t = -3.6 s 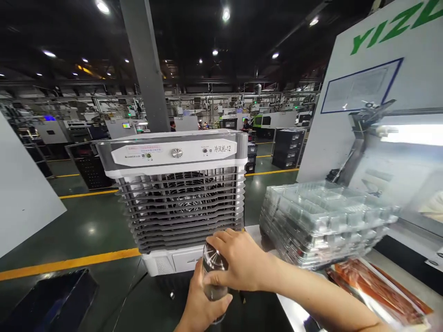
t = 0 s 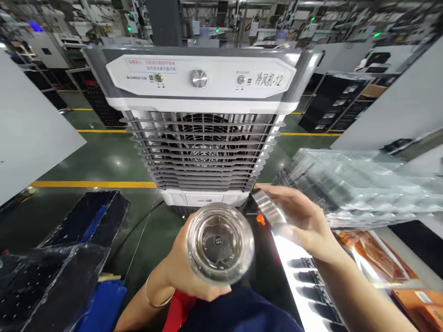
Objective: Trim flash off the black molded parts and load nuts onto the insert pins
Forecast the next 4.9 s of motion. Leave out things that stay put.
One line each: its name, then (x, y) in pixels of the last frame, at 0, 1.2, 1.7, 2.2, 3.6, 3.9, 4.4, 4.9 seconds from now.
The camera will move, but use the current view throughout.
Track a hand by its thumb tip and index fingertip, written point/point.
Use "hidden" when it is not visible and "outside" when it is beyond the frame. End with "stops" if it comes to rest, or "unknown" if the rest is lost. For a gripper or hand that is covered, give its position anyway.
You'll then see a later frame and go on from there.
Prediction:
clear glass drinking bottle: (220, 244) (220, 234) (265, 264) outside (425, 245) (425, 245) (425, 245) hidden
round steel bottle lid: (269, 210) (223, 210) (272, 255) outside outside outside outside hidden
left hand: (225, 281)/(215, 216) (229, 246)/(220, 214) unknown
right hand: (276, 226)/(265, 191) (243, 233)/(239, 203) (262, 285)/(271, 249) (431, 295)/outside (434, 311)/(424, 310) (403, 325)/(406, 321) outside unknown

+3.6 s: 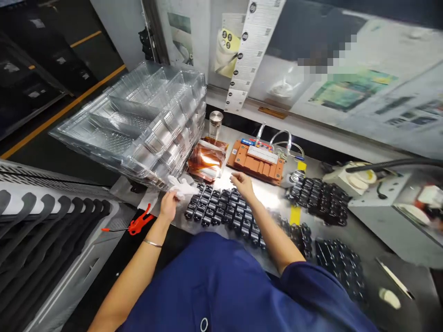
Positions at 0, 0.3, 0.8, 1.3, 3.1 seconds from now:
left hand: (177, 189)/(177, 191) (184, 211)/(190, 208) (227, 266)/(227, 265) outside unknown
right hand: (230, 176)/(230, 175) (221, 216)/(224, 204) (252, 292)/(248, 293) outside unknown

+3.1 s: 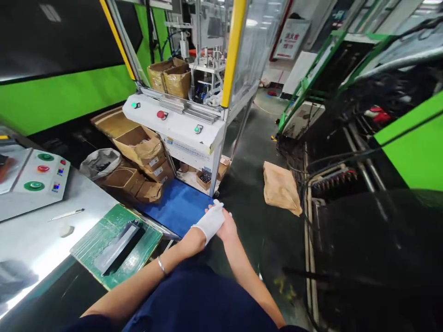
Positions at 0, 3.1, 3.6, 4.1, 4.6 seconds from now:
right hand: (219, 204)/(210, 208) (140, 94)/(146, 101) (183, 105)/(184, 104) (182, 97)/(182, 99) (183, 81)/(186, 87)

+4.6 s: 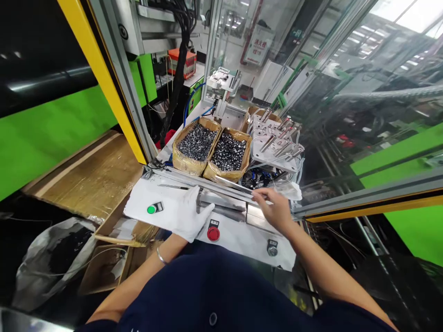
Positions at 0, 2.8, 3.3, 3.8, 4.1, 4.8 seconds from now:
handful of small metal nuts: hidden hidden hidden hidden (200, 136) (254, 173)
right hand: (252, 194)/(252, 195) (216, 91)/(209, 84) (204, 157)/(195, 147) (203, 151)/(200, 153) (202, 140)/(197, 141) (274, 145)/(269, 149)

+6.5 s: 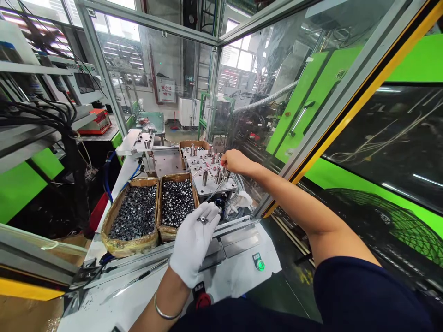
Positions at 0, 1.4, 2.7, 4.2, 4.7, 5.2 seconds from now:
handful of small metal nuts: (203, 219) (196, 221) (192, 221) (194, 222) (188, 220) (178, 214)
left hand: (202, 211)/(206, 204) (196, 218)/(198, 205) (190, 214)/(195, 205) (191, 223)/(192, 205) (185, 217)/(185, 203) (174, 213)/(176, 198)
right hand: (227, 165)/(221, 167) (209, 152)/(211, 149) (213, 153)/(210, 152) (220, 165)/(220, 164) (217, 148)/(217, 150) (211, 147)/(208, 146)

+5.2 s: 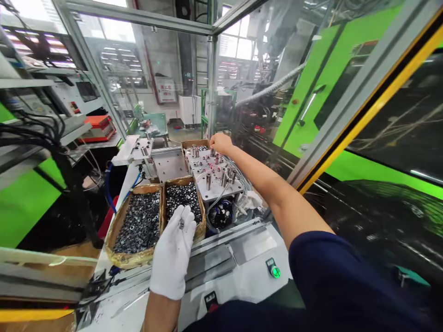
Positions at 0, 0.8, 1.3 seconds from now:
left hand: (178, 223)/(178, 206) (164, 214)/(173, 199) (168, 218)/(168, 203)
right hand: (213, 146)/(210, 146) (181, 224)/(181, 221) (176, 206)/(171, 212)

